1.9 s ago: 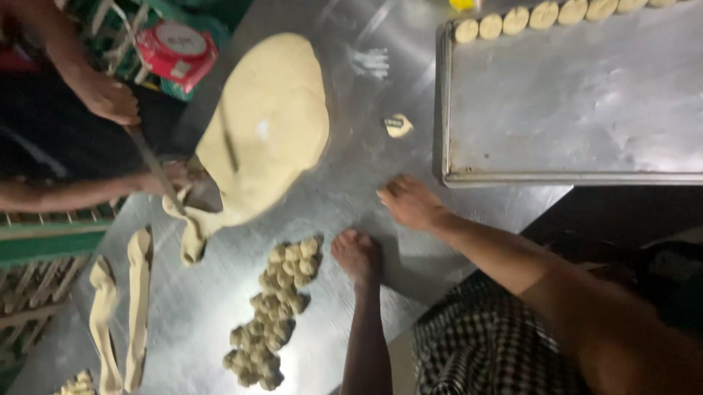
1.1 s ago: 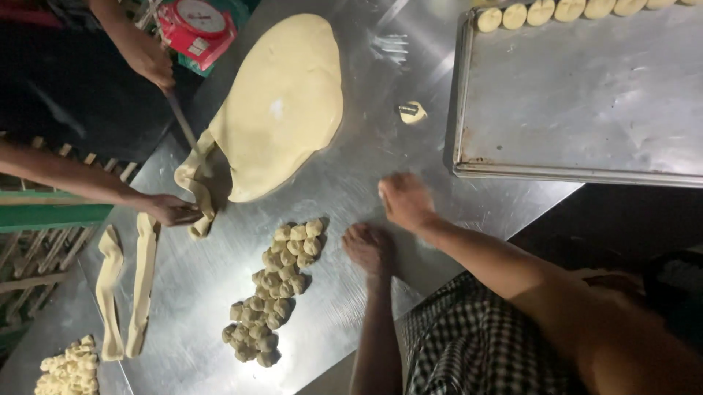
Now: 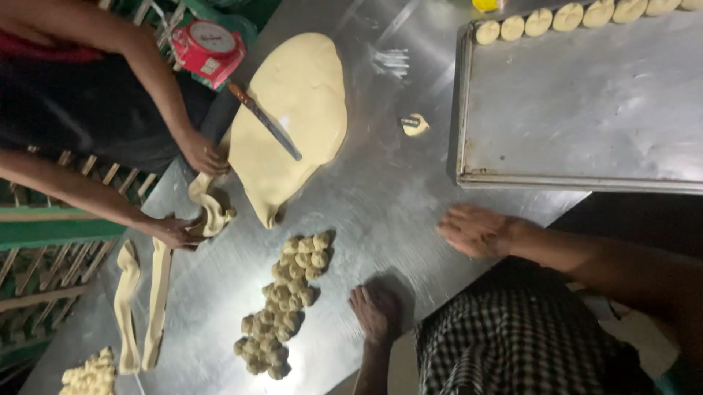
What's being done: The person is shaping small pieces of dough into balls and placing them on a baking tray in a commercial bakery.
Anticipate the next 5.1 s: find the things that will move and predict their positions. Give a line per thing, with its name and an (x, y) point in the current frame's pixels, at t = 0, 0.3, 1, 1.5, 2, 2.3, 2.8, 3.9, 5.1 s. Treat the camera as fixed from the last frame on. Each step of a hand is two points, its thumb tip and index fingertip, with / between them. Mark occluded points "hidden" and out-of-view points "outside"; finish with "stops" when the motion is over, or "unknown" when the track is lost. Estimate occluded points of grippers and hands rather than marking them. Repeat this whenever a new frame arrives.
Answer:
razor blade: (410, 122) (410, 122) (410, 122) (410, 122) (410, 122) (408, 127) (408, 125) (438, 232) (474, 236)
small dough ball: hidden hidden hidden hidden (430, 218) (430, 223) (431, 231) (436, 231) (440, 228)
left hand: (385, 292)/(368, 283) (376, 232)/(370, 234) (377, 237)/(369, 230) (371, 266)/(368, 261) (408, 251)/(387, 237) (443, 235)/(421, 212) (442, 235)/(425, 219) (436, 242)/(417, 201) (411, 269)/(390, 240)
right hand: (446, 247)/(436, 235) (406, 199)/(406, 185) (417, 190)/(416, 176) (433, 215)/(425, 205) (421, 192)/(416, 174) (414, 129)/(416, 108) (413, 128)/(413, 118) (446, 232)/(441, 224) (490, 242)/(489, 236)

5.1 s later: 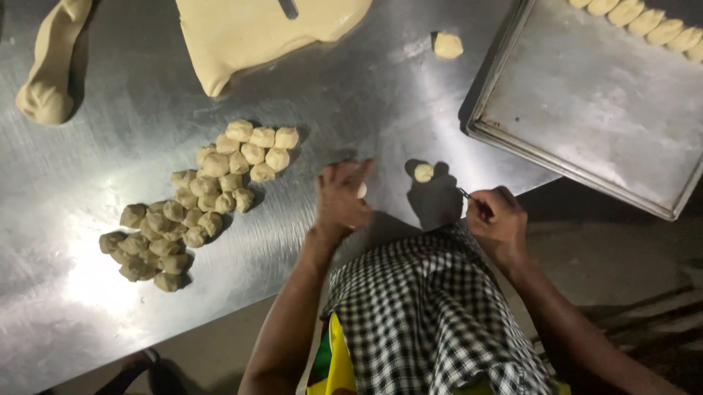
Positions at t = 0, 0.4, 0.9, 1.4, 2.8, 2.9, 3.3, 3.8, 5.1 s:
razor blade: (464, 193) hidden hidden hidden (466, 35) stops
small dough ball: (423, 172) (423, 172) (423, 172) (423, 172) outside outside (683, 105) (608, 22) hidden
small dough ball: (360, 191) (385, 200) (376, 195) (372, 193) (576, 61) (586, 36) (565, 15) (565, 0) (565, 0)
left hand: (375, 204)/(373, 164) (382, 208)/(385, 173) (388, 208)/(375, 155) (373, 204)/(366, 156) (562, 76)/(565, 48) (569, 54)/(579, 22) (549, 31)/outside (493, 99)/(479, 71) (341, 194)/(338, 191)
right hand: (470, 204)/(471, 199) (411, 205)/(408, 195) (423, 212)/(419, 200) (403, 204)/(398, 192) (670, 145)/(696, 119) (680, 144)/outside (647, 121)/(666, 95) (575, 40)/(600, 13) (399, 158)/(386, 141)

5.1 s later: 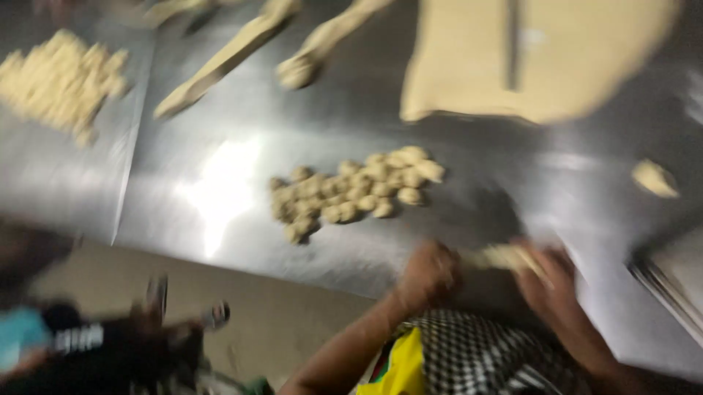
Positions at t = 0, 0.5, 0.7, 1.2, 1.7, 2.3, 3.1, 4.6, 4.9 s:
razor blade: (639, 188) (639, 188) (639, 188) (639, 188) (639, 188) (639, 188) (639, 188) (639, 188) (629, 173)
small dough ball: (514, 259) hidden hidden hidden hidden hidden hidden (531, 263) (534, 256)
small dough ball: (470, 260) hidden hidden hidden hidden hidden hidden (499, 297) (499, 297)
left hand: (449, 262)/(447, 259) (468, 252)/(459, 232) (475, 231)/(470, 216) (439, 251)/(427, 237) (452, 277)/(443, 269) (472, 257)/(462, 242) (463, 273)/(455, 261) (488, 274)/(488, 242) (526, 267)/(533, 249)
right hand: (519, 262)/(513, 241) (551, 261)/(557, 252) (534, 227)/(545, 223) (566, 259)/(570, 249) (533, 297)/(530, 286) (501, 245)/(502, 235) (522, 279)/(524, 264) (620, 183)/(645, 177) (627, 186)/(630, 185)

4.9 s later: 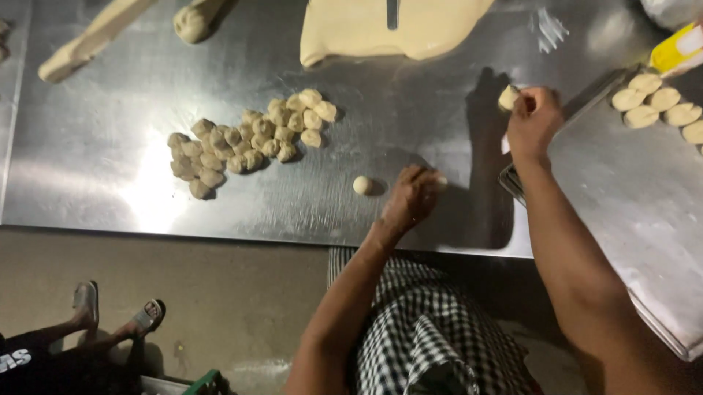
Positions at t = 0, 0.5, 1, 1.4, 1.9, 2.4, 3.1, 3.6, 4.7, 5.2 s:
razor blade: (516, 92) (450, 210) (462, 230) (436, 210) (417, 230) hidden hidden (530, 126) (548, 102) (548, 102)
small dough ball: (438, 181) (441, 208) (438, 215) (441, 212) (427, 207) (427, 207) (427, 207) (427, 207) (668, 229) (694, 163)
small dough ball: (362, 185) (362, 185) (362, 185) (362, 185) (365, 206) (358, 211) (359, 212) (367, 211) (635, 153) (690, 137)
left hand: (433, 194)/(437, 174) (438, 217)/(460, 173) (441, 227)/(453, 181) (437, 212)/(456, 175) (382, 213)/(390, 196) (383, 220)/(394, 194) (384, 222)/(380, 181) (384, 236)/(386, 189) (589, 169)/(609, 138) (642, 148)/(666, 111)
right hand: (515, 106)/(517, 104) (459, 213)/(461, 204) (472, 238)/(473, 229) (449, 224)/(450, 215) (433, 237)/(435, 229) (391, 220)/(391, 212) (386, 224)/(385, 215) (534, 133)/(540, 127) (617, 234)/(643, 221) (647, 173)/(687, 159)

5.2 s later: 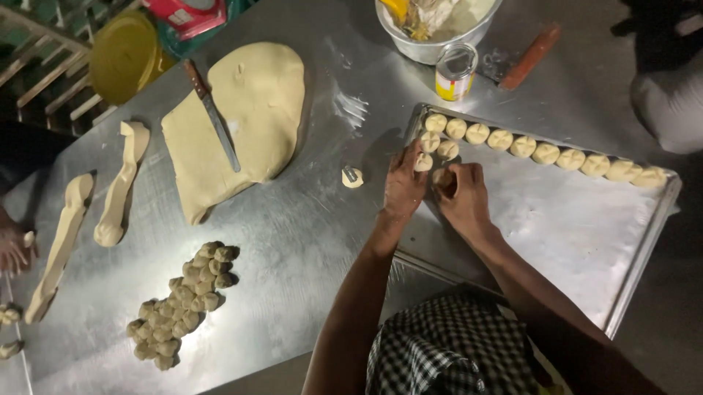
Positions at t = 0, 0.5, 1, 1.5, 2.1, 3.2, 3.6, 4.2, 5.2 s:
small dough ball: (443, 178) (433, 162) (397, 183) stops
small dough ball: (423, 162) (416, 158) (366, 180) stops
left hand: (426, 168)/(416, 137) (415, 163)/(410, 137) (255, 245)/(240, 236) (231, 252)/(222, 243) (250, 305)/(244, 293) (266, 308)/(259, 295) (251, 268)/(247, 261) (249, 307)/(240, 297) (258, 268)/(249, 263)
right hand: (438, 188)/(451, 168) (432, 173)/(447, 158) (404, 211)/(409, 201) (264, 294)/(262, 280) (322, 272)/(327, 262) (303, 282)/(303, 271) (291, 251)/(295, 242) (319, 280)/(317, 267) (279, 239)/(280, 229)

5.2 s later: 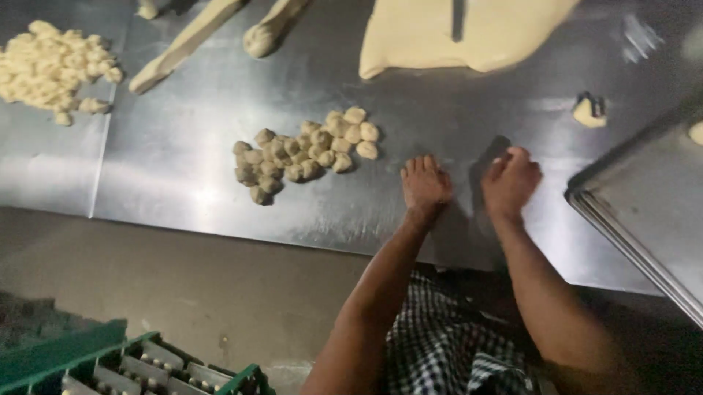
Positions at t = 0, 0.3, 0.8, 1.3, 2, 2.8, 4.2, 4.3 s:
razor blade: (598, 106) (598, 106) (598, 106) (598, 106) (607, 121) hidden hidden hidden
small dough ball: hidden hidden hidden hidden (504, 217) (502, 233) (511, 226) (511, 226)
left hand: (443, 181)/(435, 171) (406, 226)/(401, 213) (444, 205)/(440, 196) (441, 184)/(439, 175) (465, 222)/(467, 193) (499, 245)/(527, 200) (437, 229)/(455, 183) (443, 230)/(452, 183)
right hand: (498, 165)/(510, 155) (509, 242)/(513, 225) (487, 198)/(492, 190) (518, 190)/(536, 182) (586, 136)/(599, 129) (516, 235)/(517, 226) (456, 226)/(454, 216) (467, 239)/(465, 226)

